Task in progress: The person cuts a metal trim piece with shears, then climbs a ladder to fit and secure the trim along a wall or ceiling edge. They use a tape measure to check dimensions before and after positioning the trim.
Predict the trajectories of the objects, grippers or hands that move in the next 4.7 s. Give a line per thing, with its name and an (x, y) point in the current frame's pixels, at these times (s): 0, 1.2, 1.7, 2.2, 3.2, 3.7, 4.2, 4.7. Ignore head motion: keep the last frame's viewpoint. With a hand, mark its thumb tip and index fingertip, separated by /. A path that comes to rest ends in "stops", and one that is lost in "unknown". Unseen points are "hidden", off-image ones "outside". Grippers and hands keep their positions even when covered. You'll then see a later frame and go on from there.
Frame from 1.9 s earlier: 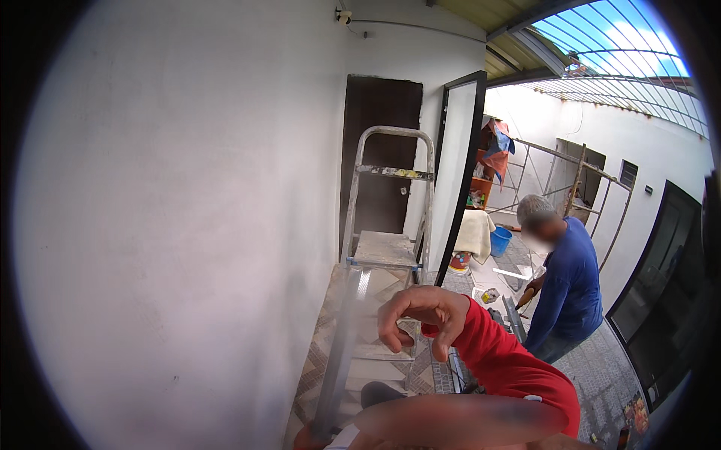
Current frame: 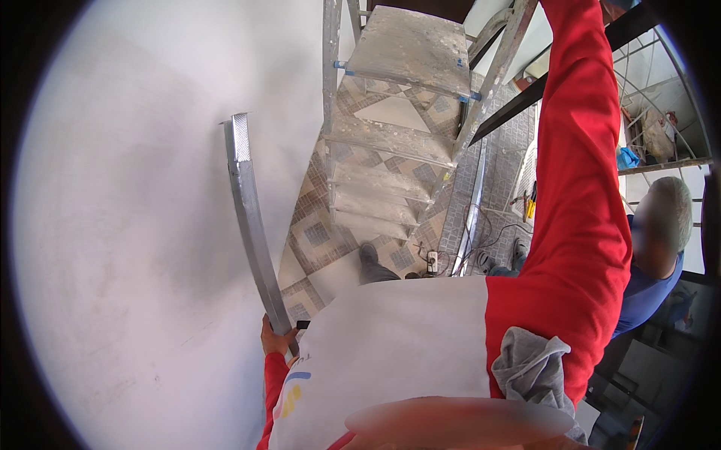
long silver metal trim channel: (257, 247) (219, 225) (230, 230) (236, 211) (189, 33) (216, 52) outside outside
paint-splattered aluminum stepladder: hidden (401, 66) (394, 95) (389, 103) (402, 36) stops
left hand: (298, 330)/(270, 312) (271, 309)/(239, 292) (266, 300)/(238, 281) (264, 272)/(240, 250) (233, 107)/(206, 87) (237, 57)/(218, 50) outside outside

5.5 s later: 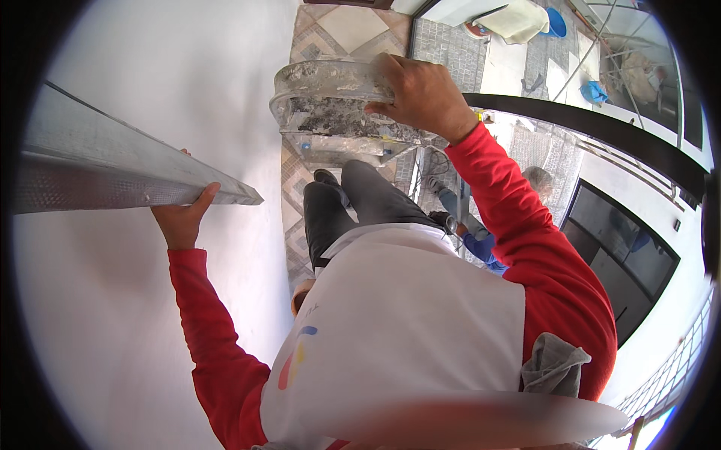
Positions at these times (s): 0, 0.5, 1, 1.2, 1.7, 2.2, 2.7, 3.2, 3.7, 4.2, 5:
long silver metal trim channel: (130, 174) (116, 68) hidden hidden hidden (93, 47) (94, 76) (82, 91) (79, 92) (64, 82) hidden
left hand: (211, 184)/(171, 150) (208, 146)/(165, 116) (223, 12)/outside unknown
right hand: (370, 108)/(382, 67) (357, 110)/(371, 76) (358, 92)/(375, 62) (361, 94)/(381, 66) (374, 101)/(394, 78) (378, 106)/(393, 78) (335, 118)/(348, 81) (348, 116)/(352, 84) (351, 120)/(355, 91) (361, 130)/(352, 94) (339, 115)/(350, 76)

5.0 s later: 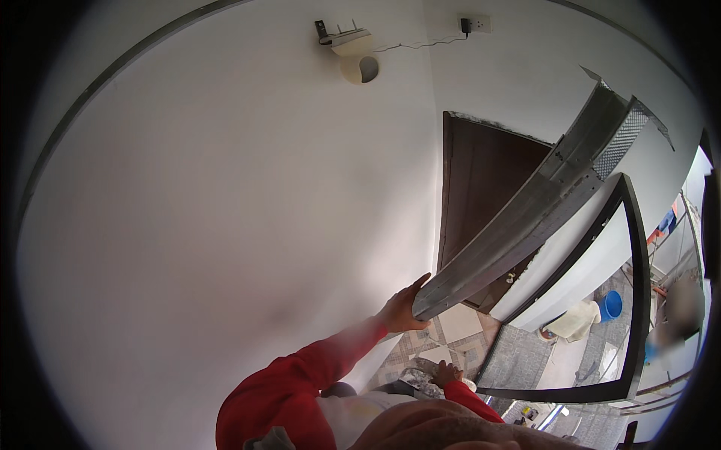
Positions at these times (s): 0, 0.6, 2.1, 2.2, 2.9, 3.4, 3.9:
long silver metal trim channel: (513, 231) (537, 244) (686, 179) (691, 173) hidden hidden hidden
left hand: (428, 323)/(428, 276) (464, 327)/(481, 266) (526, 133)/(544, 91) (524, 123)/(543, 82) outside unknown
right hand: (428, 382)/(442, 366) (433, 341)/(454, 302) unknown

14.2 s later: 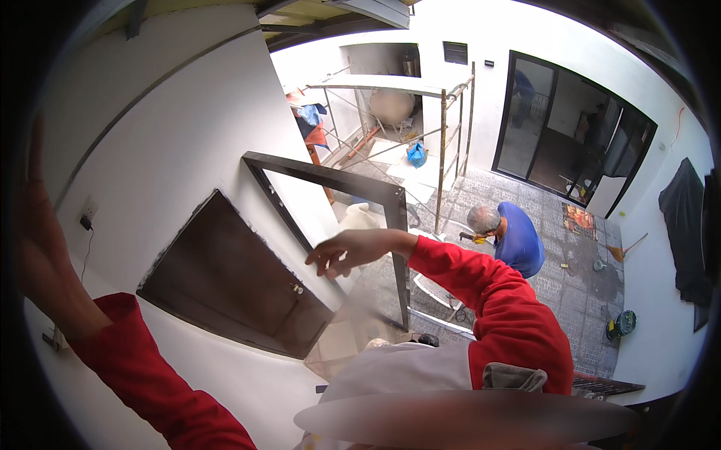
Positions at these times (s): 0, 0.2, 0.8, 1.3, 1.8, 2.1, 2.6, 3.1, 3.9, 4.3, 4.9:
black tape measure: (427, 341) (427, 340) hidden hidden hidden (359, 313) (332, 258) (305, 290) (332, 374) (338, 373) (338, 376)
right hand: (329, 276)/(310, 263) (404, 338)/(413, 335) (394, 315)/(398, 318) (397, 315)/(402, 318) (385, 324)/(390, 327) (359, 300)/(352, 311) (339, 259)/(331, 240) (419, 228)/(418, 217) (366, 344)/(365, 335) (361, 358)/(375, 354) (362, 356)/(375, 353)

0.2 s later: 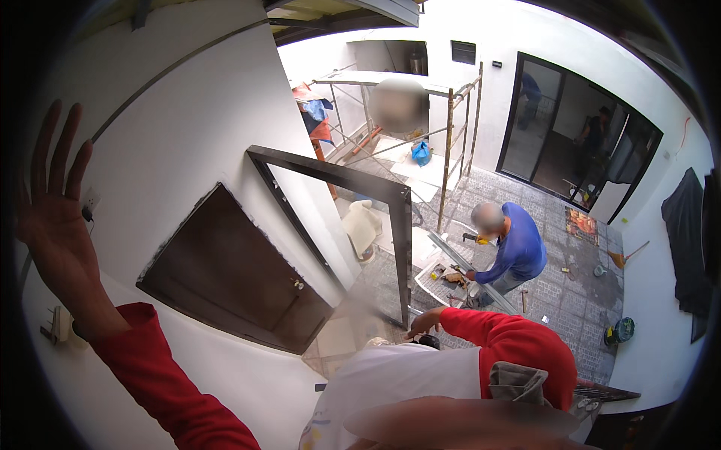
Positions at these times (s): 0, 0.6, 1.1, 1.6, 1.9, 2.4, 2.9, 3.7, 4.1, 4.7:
black tape measure: (427, 341) hidden hidden hidden (361, 312) (336, 257) (307, 288) (330, 372) (336, 371) (337, 374)
right hand: (404, 338)/(413, 335) (395, 314)/(399, 318) (398, 314)/(403, 318) (386, 324)/(391, 326) (361, 299)/(354, 309) (343, 257)/(334, 238) (424, 228)/(423, 217) (366, 343)/(365, 333) (360, 357)/(374, 353) (361, 355)/(375, 351)

